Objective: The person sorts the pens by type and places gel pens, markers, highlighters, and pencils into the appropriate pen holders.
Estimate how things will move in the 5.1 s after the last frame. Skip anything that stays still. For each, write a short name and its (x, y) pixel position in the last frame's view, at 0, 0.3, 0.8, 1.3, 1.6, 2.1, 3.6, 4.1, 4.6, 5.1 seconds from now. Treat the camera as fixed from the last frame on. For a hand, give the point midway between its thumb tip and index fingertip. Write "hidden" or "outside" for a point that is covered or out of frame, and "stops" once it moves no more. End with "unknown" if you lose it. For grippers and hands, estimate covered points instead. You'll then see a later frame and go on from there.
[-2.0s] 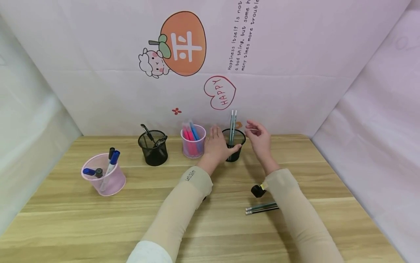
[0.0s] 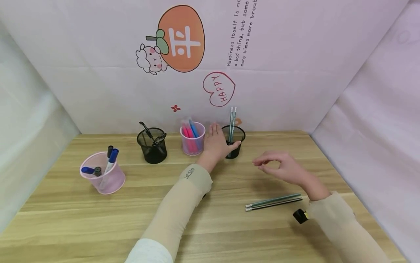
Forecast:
green pencil: (274, 200) (274, 200) (274, 200) (273, 201) (274, 201) (275, 194) (276, 172) (278, 151) (275, 137) (276, 118)
right hand: (261, 165) (263, 180) (267, 196) (271, 198) (271, 199) (273, 194) (281, 173) (283, 153) (279, 137) (278, 119)

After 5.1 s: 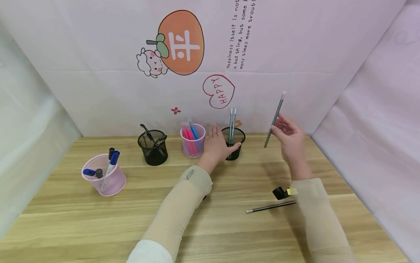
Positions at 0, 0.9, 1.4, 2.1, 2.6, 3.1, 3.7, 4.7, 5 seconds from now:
green pencil: (275, 120) (253, 119) (249, 122) (240, 130) stops
right hand: (277, 120) (256, 121) (251, 124) (251, 125) (251, 123) (251, 131) (249, 160) (268, 193) (272, 200)

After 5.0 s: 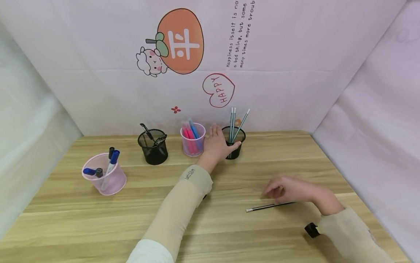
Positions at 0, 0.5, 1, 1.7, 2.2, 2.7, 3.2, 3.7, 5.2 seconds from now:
black pencil: (275, 205) (275, 205) (275, 204) (275, 185) (273, 170) (268, 154) (265, 140) (261, 113) (239, 129)
right hand: (273, 199) (275, 206) (275, 205) (277, 186) (275, 170) (272, 154) (268, 137) (266, 111) (243, 126)

